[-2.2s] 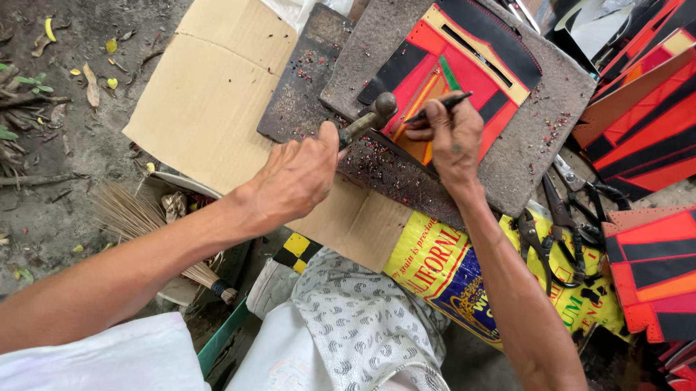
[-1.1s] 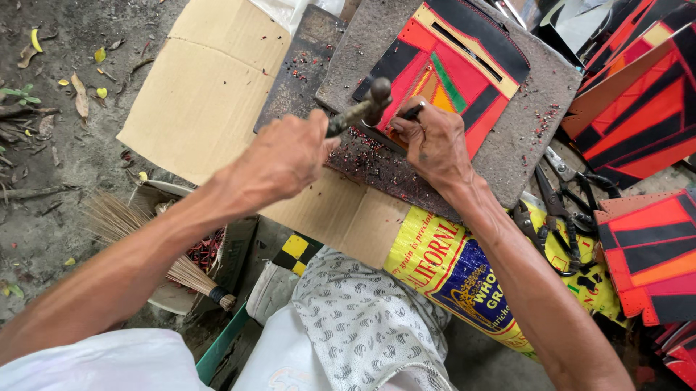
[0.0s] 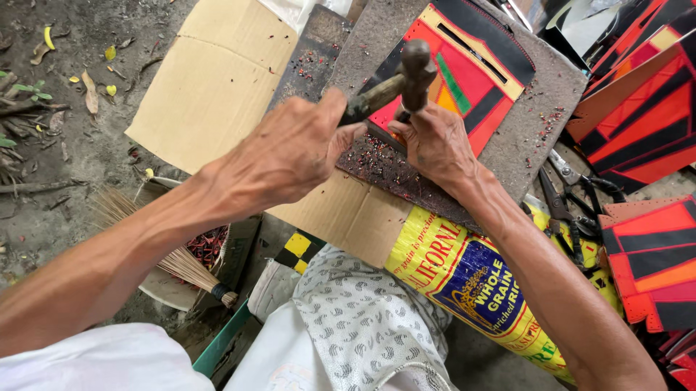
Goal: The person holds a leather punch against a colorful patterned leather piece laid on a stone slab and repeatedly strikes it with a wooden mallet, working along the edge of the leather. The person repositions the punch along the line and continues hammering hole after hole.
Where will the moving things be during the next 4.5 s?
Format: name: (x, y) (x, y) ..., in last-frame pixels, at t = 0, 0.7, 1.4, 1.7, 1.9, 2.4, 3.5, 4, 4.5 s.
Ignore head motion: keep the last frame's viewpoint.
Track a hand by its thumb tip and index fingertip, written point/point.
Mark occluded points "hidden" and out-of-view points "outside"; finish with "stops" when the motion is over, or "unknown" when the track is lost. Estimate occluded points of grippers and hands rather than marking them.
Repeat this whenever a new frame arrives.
ball-peen hammer with wooden handle: (375, 98) (349, 77) (383, 64) (375, 59) (352, 42) (367, 43) (327, 29) (392, 55) (381, 71)
dark metal leather punch: (402, 117) (432, 109) (446, 109) (440, 106) (419, 89) (415, 110) (404, 107) (398, 103) (395, 100)
colorful patterned leather piece with green stripe and slot: (450, 80) (450, 80) (449, 78) (443, 74) (420, 59) stops
left hand: (363, 128)/(333, 120) (348, 106)/(332, 112) (386, 88)/(371, 71) (376, 86)/(363, 78) (357, 73)/(339, 59) (367, 67)/(357, 57) (340, 64)/(304, 69) (383, 94)/(346, 85) (375, 89)/(344, 84)
right hand: (391, 126)/(412, 127) (416, 101)/(425, 114) (448, 91)/(439, 109) (439, 83)/(431, 101) (415, 66)/(407, 82) (408, 104)/(404, 109) (394, 106)/(396, 111) (388, 105)/(387, 105) (384, 105)/(390, 106)

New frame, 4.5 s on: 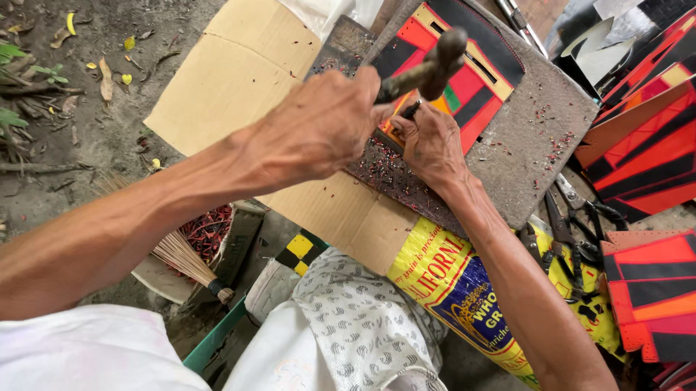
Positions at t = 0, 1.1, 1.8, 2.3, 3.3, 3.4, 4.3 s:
ball-peen hammer with wooden handle: (400, 84) (367, 123) (368, 121) (402, 98) (373, 127) (371, 123) (430, 80)
dark metal leather punch: (409, 112) (422, 121) (415, 120) (412, 121) (434, 121) (429, 128) (421, 124)
left hand: (394, 100)/(364, 93) (353, 150)/(331, 141) (353, 144)/(330, 137) (396, 124)/(361, 116) (363, 149)/(339, 142) (359, 145)/(335, 144) (414, 120)/(379, 107)
right hand: (397, 116)/(403, 118) (418, 122)/(417, 125) (407, 123)/(408, 127) (402, 124)/(410, 123) (425, 118)/(425, 126) (424, 124)/(423, 128) (411, 128)/(418, 130)

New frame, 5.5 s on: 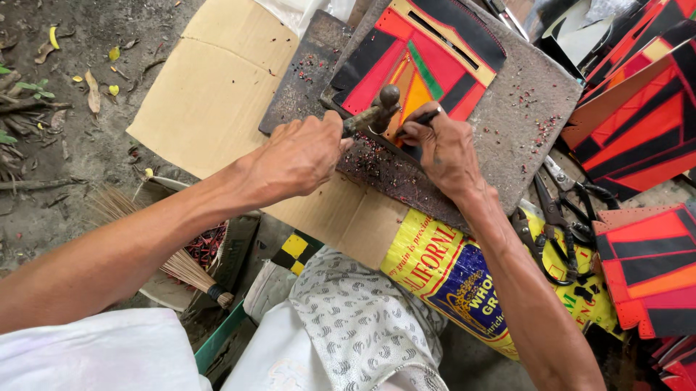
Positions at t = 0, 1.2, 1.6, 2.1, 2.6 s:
ball-peen hammer with wooden handle: (360, 119) (396, 83) (384, 106) (353, 117) (355, 122)
dark metal leather punch: (420, 121) (408, 121) (405, 120) (411, 107) (417, 114)
left hand: (349, 145)/(324, 138) (387, 106)/(355, 100) (367, 128)/(341, 127) (344, 139)/(320, 134) (345, 147)/(321, 142)
right hand: (414, 119)/(413, 123) (399, 124)/(407, 122) (398, 127)/(407, 123) (404, 101)/(409, 111) (411, 114)/(410, 116)

